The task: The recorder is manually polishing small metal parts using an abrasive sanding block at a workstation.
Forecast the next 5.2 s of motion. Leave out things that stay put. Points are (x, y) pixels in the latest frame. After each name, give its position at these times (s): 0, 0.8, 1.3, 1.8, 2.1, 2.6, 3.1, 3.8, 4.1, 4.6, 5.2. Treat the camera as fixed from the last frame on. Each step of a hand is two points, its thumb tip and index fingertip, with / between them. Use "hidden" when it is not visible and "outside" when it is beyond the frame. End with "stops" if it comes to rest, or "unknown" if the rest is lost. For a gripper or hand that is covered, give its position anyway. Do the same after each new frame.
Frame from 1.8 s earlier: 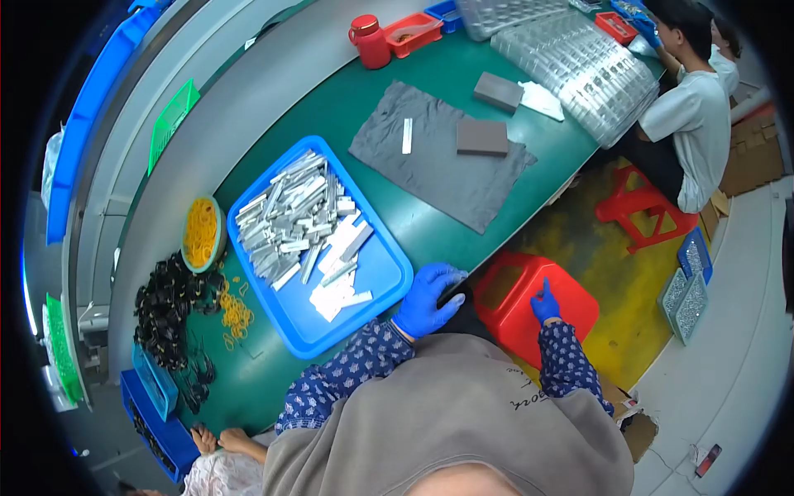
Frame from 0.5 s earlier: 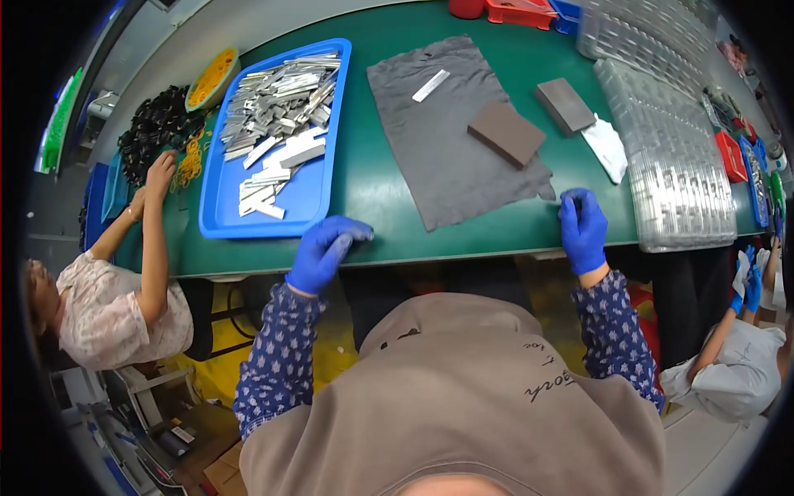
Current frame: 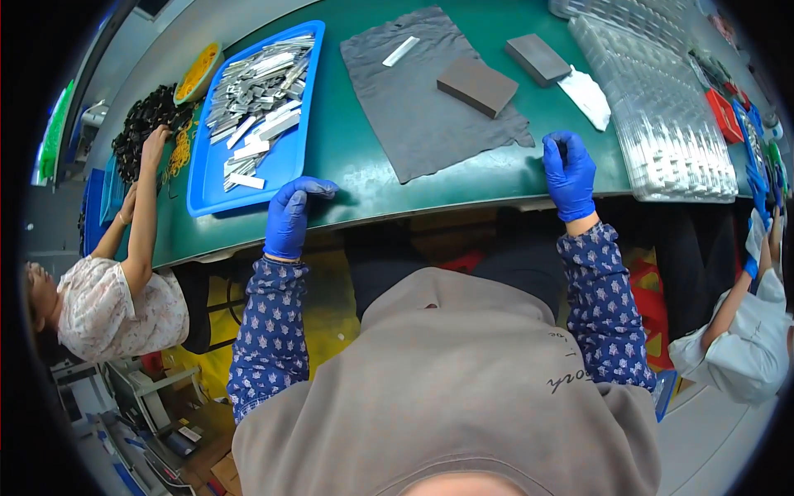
red plastic stool: (462, 263) (437, 258) (436, 243) (436, 219) (436, 219) hidden hidden hidden hidden hidden hidden
brown sanding block: (476, 87) (476, 87) (476, 87) (476, 87) (476, 87) (471, 82) (472, 85) (474, 88) (475, 89) (473, 84) (490, 55)
silver metal strip: (280, 125) (280, 125) (280, 125) (280, 125) (280, 125) (280, 125) (280, 125) (280, 125) (280, 125) (261, 125) (432, 100)
left hand: (302, 193)/(320, 192) (305, 205)/(319, 211) (308, 203)/(323, 212) (308, 199)/(320, 198) (313, 197)/(323, 198) (314, 210)/(323, 212) (312, 209)/(322, 212) (315, 208)/(327, 209) (278, 137)/(271, 124) (262, 143)/(254, 135) (428, 108)/(418, 102)
right hand: (544, 141)/(547, 140) (423, 262)/(419, 255) unknown

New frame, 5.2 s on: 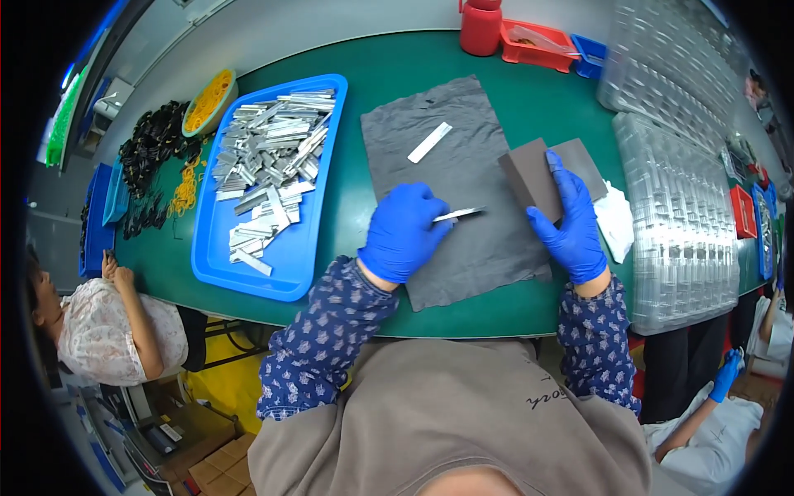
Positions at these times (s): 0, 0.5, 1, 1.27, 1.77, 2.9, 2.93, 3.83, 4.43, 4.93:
brown sanding block: (531, 181) (523, 184) (472, 216) (493, 200) (485, 204) (523, 174) (524, 174) (492, 193) (484, 195) (518, 174)
left hand: (451, 223)/(442, 213) (445, 234)/(436, 227) stops
right hand: (526, 215)/(552, 153) (523, 215)/(537, 161) (480, 239)/(480, 186) (484, 234)/(482, 181) (493, 224)/(495, 172) (520, 200)/(540, 151) (521, 201)/(541, 151) (492, 221)/(498, 169) (489, 216)/(489, 168) (516, 202)/(532, 150)

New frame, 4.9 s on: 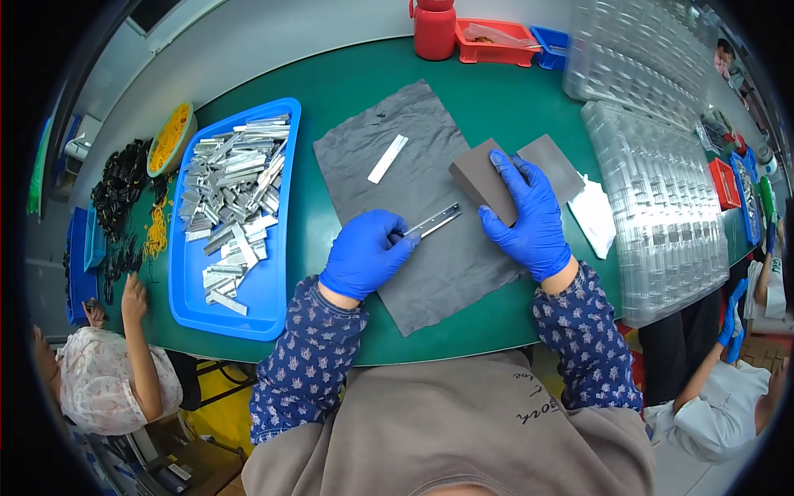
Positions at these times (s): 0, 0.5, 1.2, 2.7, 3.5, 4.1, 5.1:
brown sanding block: (485, 182) (493, 189) (518, 179) (502, 236) stops
silver metal strip: (433, 222) (439, 217) (440, 222) (469, 230) (469, 235) (432, 245) (521, 65)
left hand: (419, 245)/(405, 236) (424, 247)/(408, 234) (423, 255)/(410, 241) (449, 263)/(436, 249) (435, 260)/(431, 244) (388, 236)/(391, 221) (388, 210)/(397, 204)
right hand: (487, 210)/(498, 154) (494, 217)/(503, 162) (519, 200)/(530, 153) (498, 224)/(482, 202) (496, 227)/(485, 227) (456, 263)/(460, 268) (534, 74)/(516, 80)

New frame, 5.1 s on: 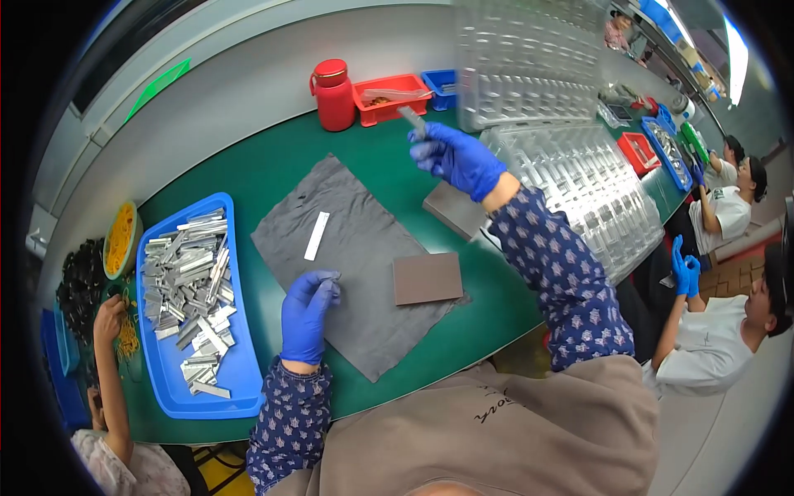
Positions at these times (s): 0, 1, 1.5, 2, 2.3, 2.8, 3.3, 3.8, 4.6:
brown sanding block: (427, 279) (427, 279) (427, 279) (427, 279) (421, 281) (420, 279) (422, 262) (419, 254) (379, 285)
silver metal strip: (212, 336) (212, 336) (212, 336) (212, 336) (213, 333) (202, 321) (361, 286) (371, 291) (367, 304)
left hand: (327, 282)/(333, 274) (329, 283)/(324, 272) (324, 272)/(305, 255) (223, 338)/(206, 329) (237, 340)/(215, 332) (204, 349)/(196, 336) (360, 310)/(350, 291) (364, 312)/(354, 306) (373, 309)/(362, 310)
right hand: (426, 127)/(411, 136) (434, 92)/(418, 97) (470, 233)/(461, 198) (453, 259)/(439, 216) (437, 302)/(408, 255) (436, 301)/(407, 255) (431, 282)/(417, 232) (426, 273)/(419, 220) (388, 298)/(371, 250)

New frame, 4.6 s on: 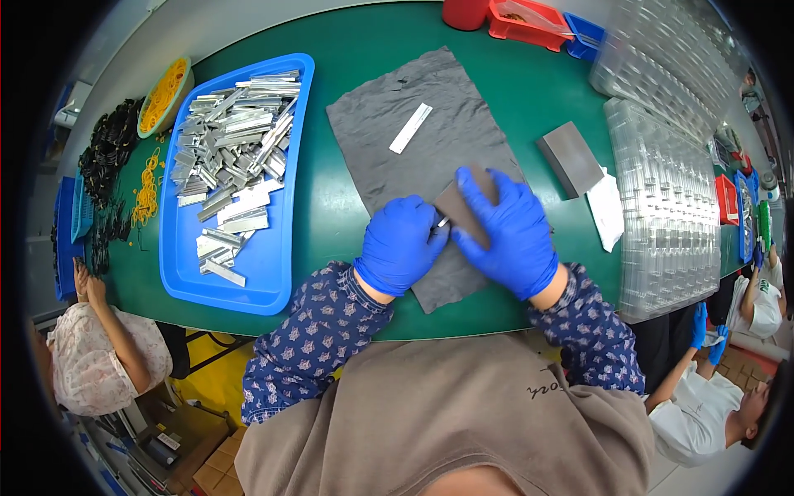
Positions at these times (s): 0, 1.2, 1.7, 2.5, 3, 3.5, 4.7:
brown sanding block: (468, 206) (526, 163) (519, 165) (472, 199) (489, 183) (525, 166) (531, 169)
silver metal strip: (443, 222) (462, 205) (466, 223) (446, 219) (454, 211) (469, 209) (470, 210)
left hand: (443, 229)/(431, 226) (443, 232)/(430, 226) (468, 199)/(490, 191) (441, 229)/(428, 224) (443, 226)/(430, 225) (450, 233)/(438, 216) (448, 239)/(433, 228)
right hand: (466, 223)/(471, 164) (515, 176)/(531, 130) (511, 182)/(529, 130) (470, 216)/(474, 156) (475, 200)/(489, 144) (511, 180)/(536, 128) (517, 185)/(544, 133)

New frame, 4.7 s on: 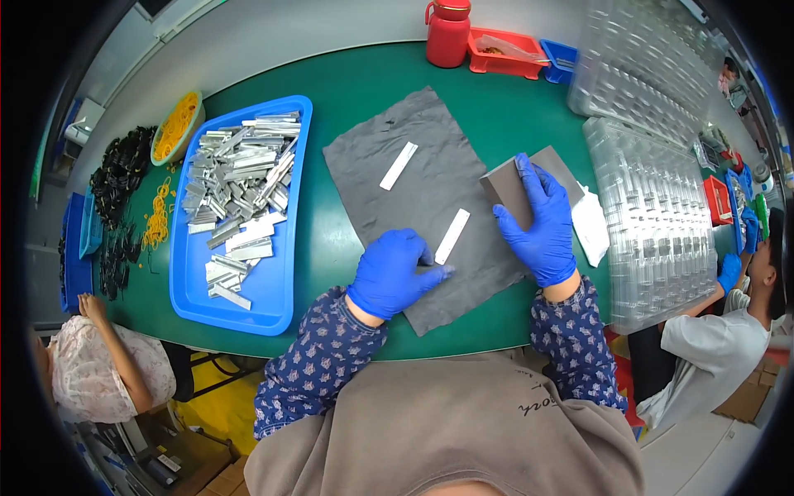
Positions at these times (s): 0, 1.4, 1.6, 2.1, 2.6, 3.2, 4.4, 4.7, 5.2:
brown sanding block: (510, 193) (482, 225) (472, 251) (489, 216) (478, 223) (487, 207) (472, 248) (457, 258) (440, 276)
left hand: (437, 265)/(422, 255) (437, 249)/(429, 244) (438, 248)/(428, 243) (445, 269)/(433, 256) (441, 265)/(428, 257) (443, 263)/(428, 255) (459, 206)/(443, 191) (461, 210)/(443, 193) (464, 213)/(443, 193)
right hand: (499, 210)/(520, 158) (479, 264)/(471, 207) (477, 272)/(468, 218) (487, 236)/(500, 175) (478, 251)/(478, 198) (485, 232)/(487, 181) (472, 275)/(473, 216) (459, 279)/(464, 222) (448, 299)/(443, 245)

